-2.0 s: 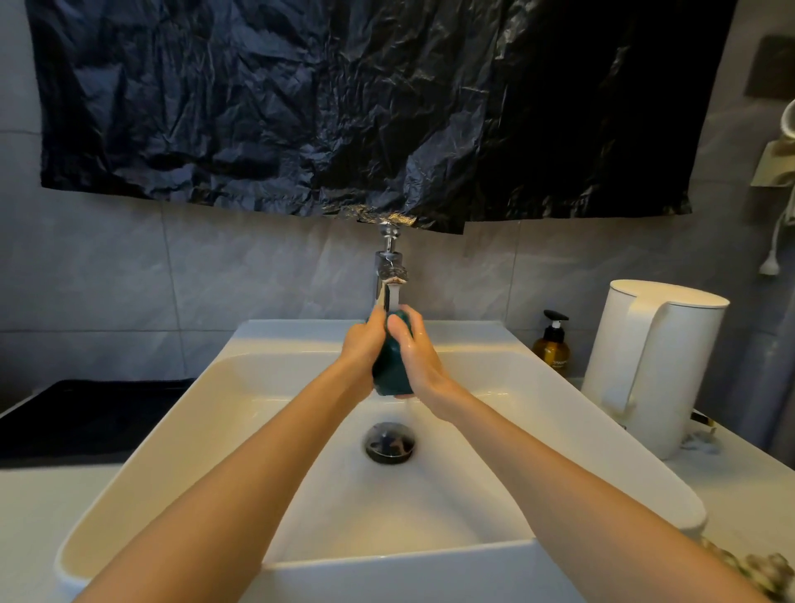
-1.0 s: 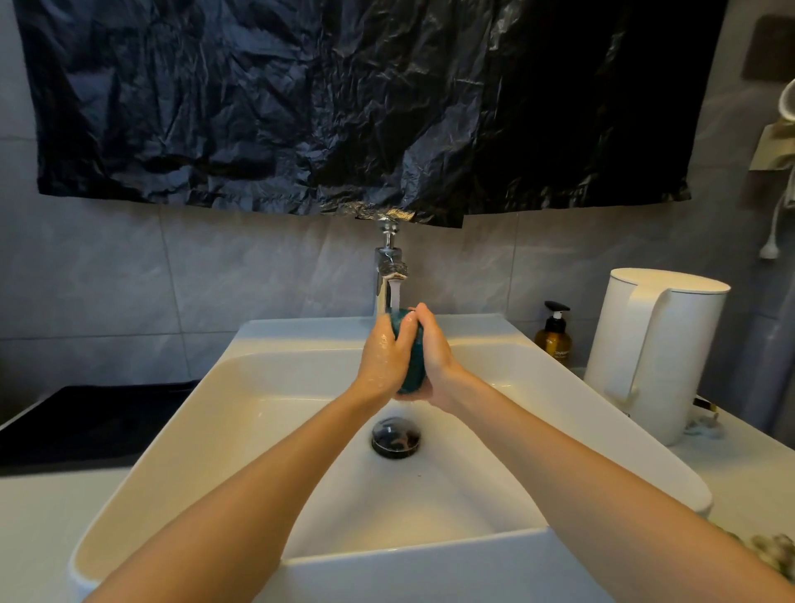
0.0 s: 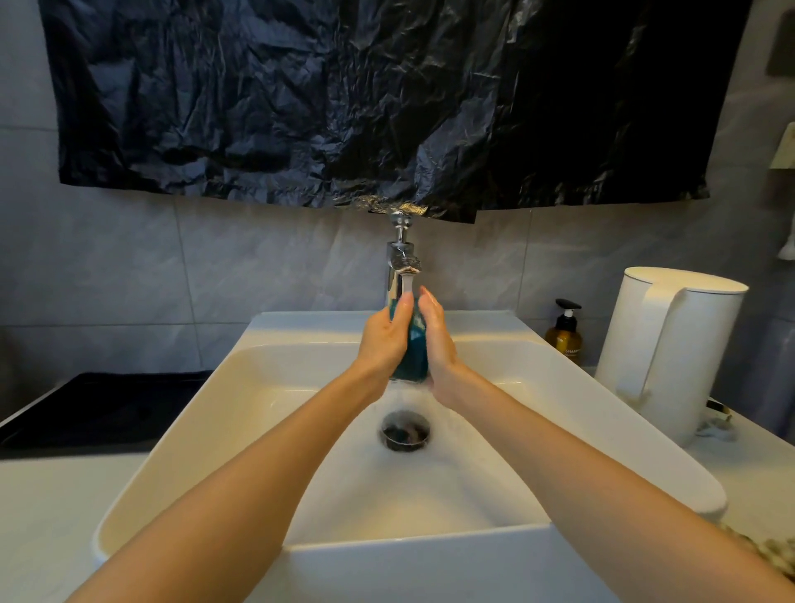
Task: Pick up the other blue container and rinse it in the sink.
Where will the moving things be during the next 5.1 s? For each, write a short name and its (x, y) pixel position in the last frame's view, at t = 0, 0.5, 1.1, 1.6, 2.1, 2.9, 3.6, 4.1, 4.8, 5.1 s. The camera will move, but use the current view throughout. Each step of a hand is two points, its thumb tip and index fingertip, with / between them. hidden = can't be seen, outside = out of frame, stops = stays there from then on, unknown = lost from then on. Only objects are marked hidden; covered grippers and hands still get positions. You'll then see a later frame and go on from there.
teal faceted ceramic container: (412, 344) (409, 350) (413, 349) (399, 346) (415, 343) (406, 347) (404, 348) (397, 345) (391, 353) (393, 355)
left hand: (404, 288)/(422, 309) (405, 293)/(415, 314) (411, 302)/(417, 317) (391, 292)/(410, 310) (410, 300)/(420, 318) (396, 292)/(411, 308) (392, 293)/(409, 310) (381, 292)/(395, 314) (377, 306)/(393, 326) (380, 311)/(397, 325)
right hand: (412, 294)/(397, 300) (413, 298)/(406, 299) (406, 301)/(385, 324) (400, 301)/(399, 292) (417, 297)/(419, 294) (400, 301)/(397, 299) (397, 300)/(404, 287) (400, 290)/(392, 299) (376, 339)/(384, 304) (372, 321)/(383, 304)

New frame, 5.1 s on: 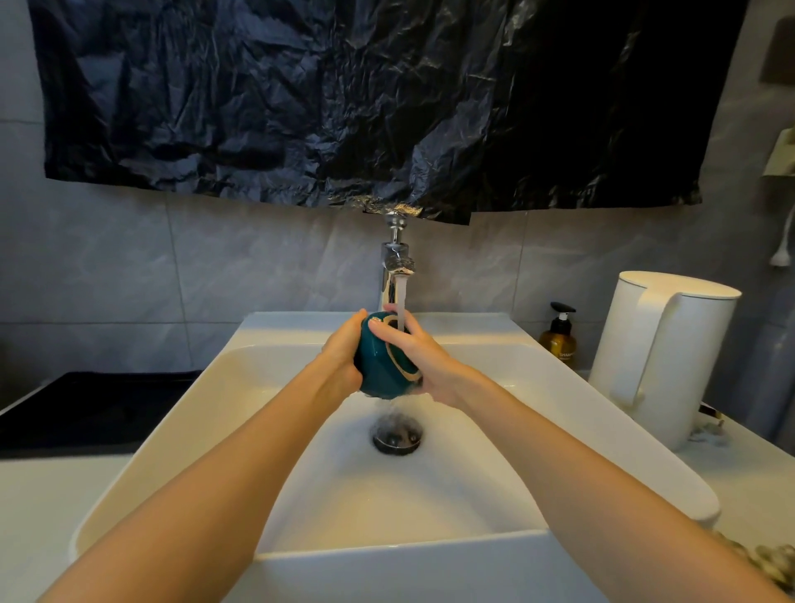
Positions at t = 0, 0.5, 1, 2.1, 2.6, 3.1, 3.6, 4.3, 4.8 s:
teal faceted ceramic container: (385, 357) (391, 361) (392, 354) (402, 355) (385, 350) (388, 347) (380, 354) (376, 354) (382, 348)
left hand: (373, 312)/(390, 327) (391, 317)/(400, 325) (387, 311)/(397, 324) (401, 307)/(411, 322) (381, 304)/(394, 320) (393, 296)/(404, 315) (380, 306)/(382, 325) (379, 302)/(383, 325) (373, 305)/(387, 325)
right hand: (364, 322)/(376, 305) (379, 309)/(380, 312) (388, 296)/(381, 312) (405, 292)/(387, 316) (390, 297)/(372, 319) (389, 295)/(396, 300) (379, 307)/(374, 313) (406, 333)/(378, 298) (425, 334)/(403, 313)

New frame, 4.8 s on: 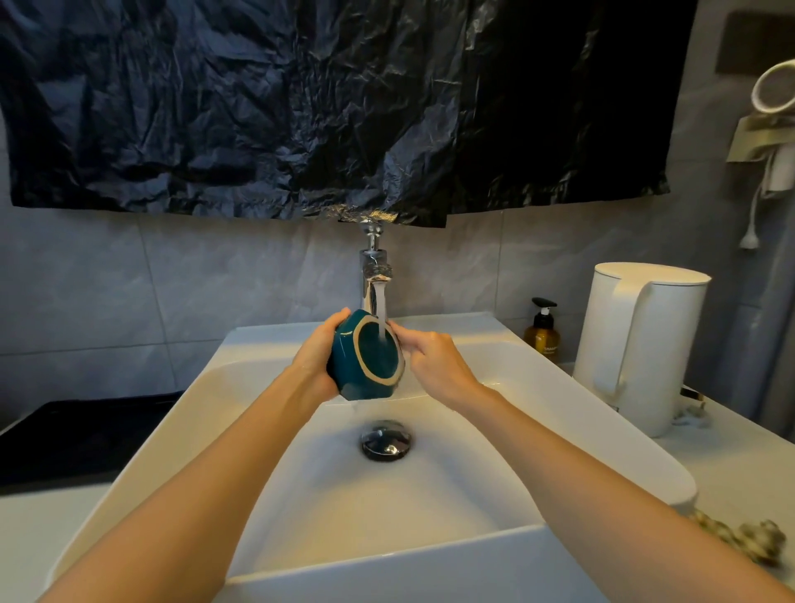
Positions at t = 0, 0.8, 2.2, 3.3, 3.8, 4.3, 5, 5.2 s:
teal faceted ceramic container: (365, 356) (359, 351) (340, 341) (373, 366) (364, 357) (366, 360) (358, 368) (355, 364)
left hand: (354, 313)/(369, 332) (350, 315)/(361, 329) (299, 302)/(322, 325) (355, 320)/(380, 341) (350, 313)/(371, 335) (358, 320)/(376, 339) (351, 333)/(363, 345) (338, 330)/(353, 340)
right hand: (407, 339)/(385, 320) (387, 336)/(370, 319) (362, 383)/(371, 331) (367, 329)/(369, 328) (356, 350)/(370, 330) (358, 347)/(370, 335) (365, 334)/(354, 326) (361, 342)/(350, 362)

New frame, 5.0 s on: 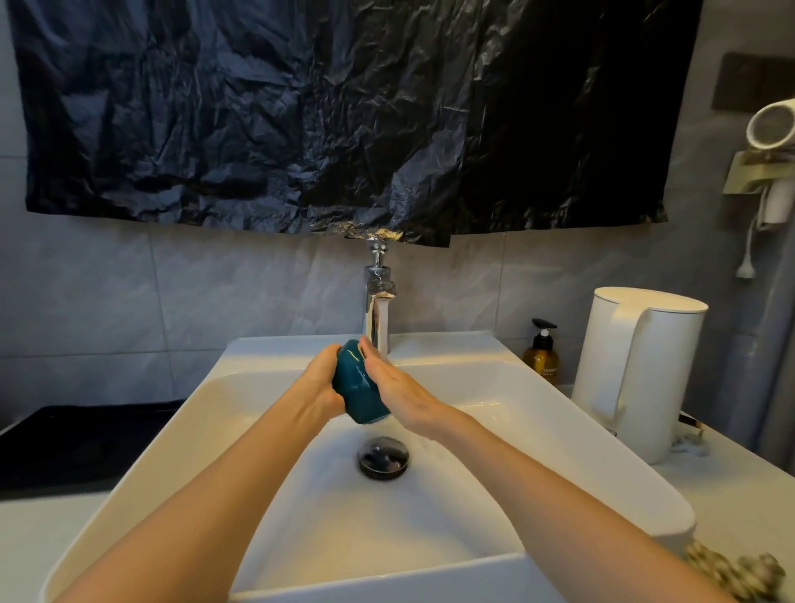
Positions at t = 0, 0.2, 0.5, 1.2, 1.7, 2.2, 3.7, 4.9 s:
teal faceted ceramic container: (359, 383) (356, 379) (364, 379) (400, 375) (405, 377) (385, 387) (406, 375) (404, 386)
left hand: (353, 348)/(364, 360) (340, 344)/(354, 355) (351, 341)/(365, 358) (421, 369)/(411, 378) (383, 348)/(385, 359) (371, 387)/(373, 392) (392, 381)/(392, 343) (387, 399)/(389, 357)
right hand: (367, 350)/(356, 341) (363, 358)/(351, 376) (369, 351)/(354, 361) (410, 329)/(385, 363) (420, 366)/(420, 358) (414, 329)/(406, 335) (415, 372)/(419, 350) (417, 376)/(414, 355)

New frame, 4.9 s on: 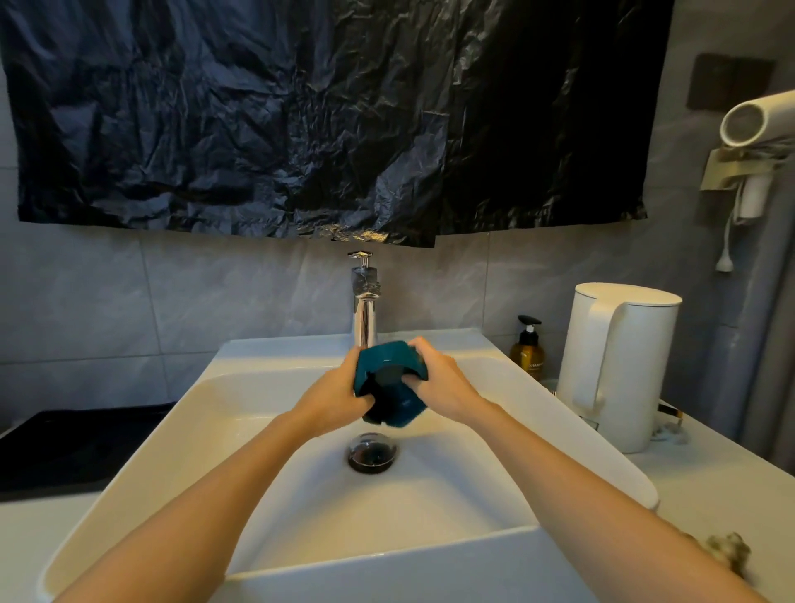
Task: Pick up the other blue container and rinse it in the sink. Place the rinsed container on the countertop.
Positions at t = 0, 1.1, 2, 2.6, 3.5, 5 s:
teal faceted ceramic container: (390, 383) (118, 412) outside outside outside outside
teal faceted ceramic container: hidden outside outside outside outside (382, 358)
left hand: (374, 396)/(376, 355) (72, 381)/(84, 417) outside outside outside (362, 392)/(377, 322)
right hand: (403, 373)/(399, 353) (99, 479)/(106, 451) outside outside outside (410, 378)/(405, 331)

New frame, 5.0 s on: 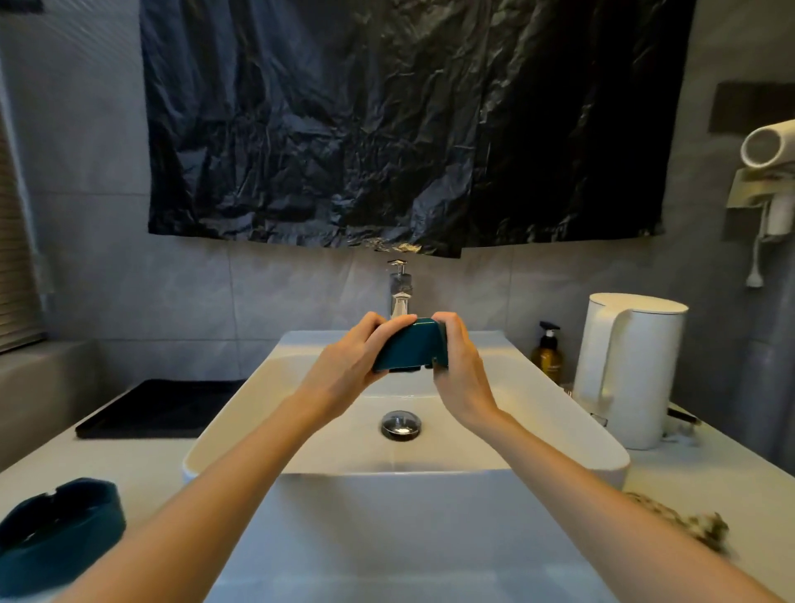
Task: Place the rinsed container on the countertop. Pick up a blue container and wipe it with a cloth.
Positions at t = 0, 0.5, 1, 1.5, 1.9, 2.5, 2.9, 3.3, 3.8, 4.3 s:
teal faceted ceramic container: (411, 346) (419, 350) (438, 375) (427, 373) (400, 367) (387, 351) (389, 353) (384, 352) (388, 365) (384, 356)
beige checkered cloth: (689, 523) (689, 523) (689, 523) (655, 447) (417, 353) (392, 324) (392, 326) (376, 324) (368, 341) (365, 342)
left hand: (394, 366)/(407, 312) (402, 356)/(404, 308) (424, 372)/(420, 348) (411, 370)/(408, 348) (388, 350)/(392, 329) (352, 306)/(393, 320) (389, 316)/(413, 334) (381, 314)/(406, 335) (386, 325)/(404, 347) (379, 317)/(400, 337)
right hand: (432, 359)/(429, 321) (443, 330)/(440, 316) (664, 449)/(651, 437) (642, 409)/(639, 397) (422, 358)/(417, 342) (417, 353)/(392, 329) (410, 345)/(394, 326) (397, 341)/(384, 309) (400, 369)/(391, 365) (384, 351)/(365, 357)

